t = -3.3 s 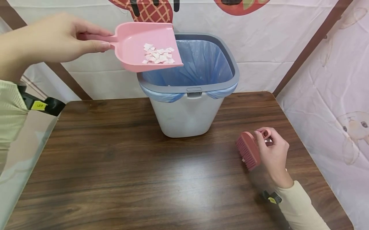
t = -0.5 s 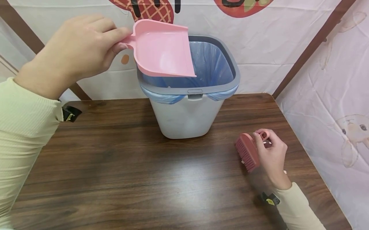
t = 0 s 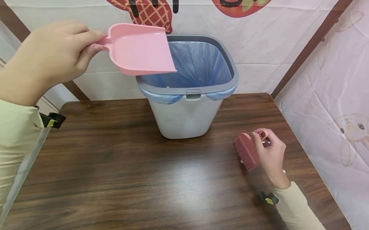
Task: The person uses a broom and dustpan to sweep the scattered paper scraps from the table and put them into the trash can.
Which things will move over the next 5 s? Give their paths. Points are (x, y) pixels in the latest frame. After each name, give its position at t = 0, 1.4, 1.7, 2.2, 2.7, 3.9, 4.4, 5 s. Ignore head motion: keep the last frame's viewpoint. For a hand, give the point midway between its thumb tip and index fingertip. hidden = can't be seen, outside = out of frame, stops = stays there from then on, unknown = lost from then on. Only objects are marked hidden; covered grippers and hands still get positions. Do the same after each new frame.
pink dustpan: (140, 49) (82, 88) (92, 110) (115, 138) (133, 155) (153, 170) stops
small reddish-pink hand broom: (247, 151) (247, 150) (247, 150) (248, 149) (248, 150) (248, 150) (257, 148) (284, 150)
left hand: (96, 42) (40, 90) (53, 114) (79, 140) (101, 156) (126, 168) stops
right hand: (247, 133) (247, 132) (247, 132) (248, 131) (248, 132) (249, 131) (263, 130) (290, 135)

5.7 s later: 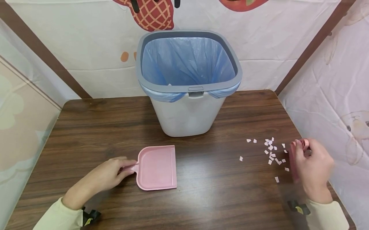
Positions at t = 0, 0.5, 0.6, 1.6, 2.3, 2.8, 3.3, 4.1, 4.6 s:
small reddish-pink hand broom: (295, 160) (277, 158) (270, 157) (290, 139) (275, 142) (257, 148) (250, 135) (256, 150) (260, 170)
pile of white paper scraps: (272, 152) (268, 154) (263, 154) (252, 150) (250, 152) (244, 152) (242, 154) (242, 159) (241, 158)
right hand: (293, 142) (273, 140) (267, 139) (291, 126) (273, 128) (258, 131) (250, 133) (257, 145) (256, 156)

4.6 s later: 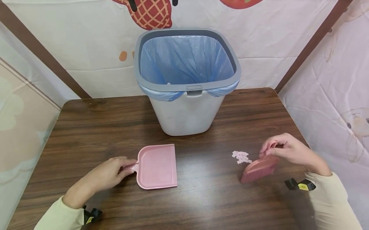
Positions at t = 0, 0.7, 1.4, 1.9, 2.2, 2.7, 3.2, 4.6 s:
pink dustpan: (156, 167) (156, 166) (157, 166) (161, 167) (163, 167) (167, 167) (170, 167) (172, 168)
small reddish-pink hand broom: (260, 168) (250, 143) (259, 144) (261, 150) (256, 149) (248, 151) (238, 152) (204, 153)
pile of white paper scraps: (241, 157) (241, 156) (241, 158) (241, 158) (241, 158) (240, 158) (231, 159) (199, 162)
left hand: (129, 166) (130, 166) (129, 166) (134, 167) (136, 166) (142, 166) (144, 166) (146, 166)
right hand: (256, 154) (253, 139) (256, 134) (254, 137) (245, 140) (237, 143) (228, 143) (197, 145)

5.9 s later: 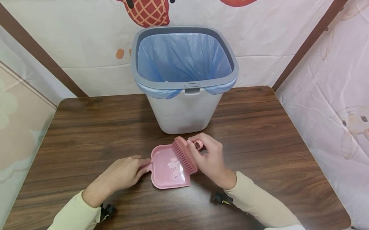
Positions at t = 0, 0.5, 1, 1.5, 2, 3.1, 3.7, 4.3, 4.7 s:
pink dustpan: hidden (169, 166) (169, 167) (169, 166) (166, 164) (127, 145) (105, 118) (81, 84) (76, 60)
small reddish-pink hand broom: (185, 155) (199, 152) (220, 149) (242, 150) stops
pile of white paper scraps: (175, 167) (174, 167) (174, 167) (174, 167) (171, 166) (135, 146) (114, 119) (93, 85) (90, 61)
right hand: (181, 141) (195, 136) (217, 131) (241, 130) (242, 131) (241, 130) stops

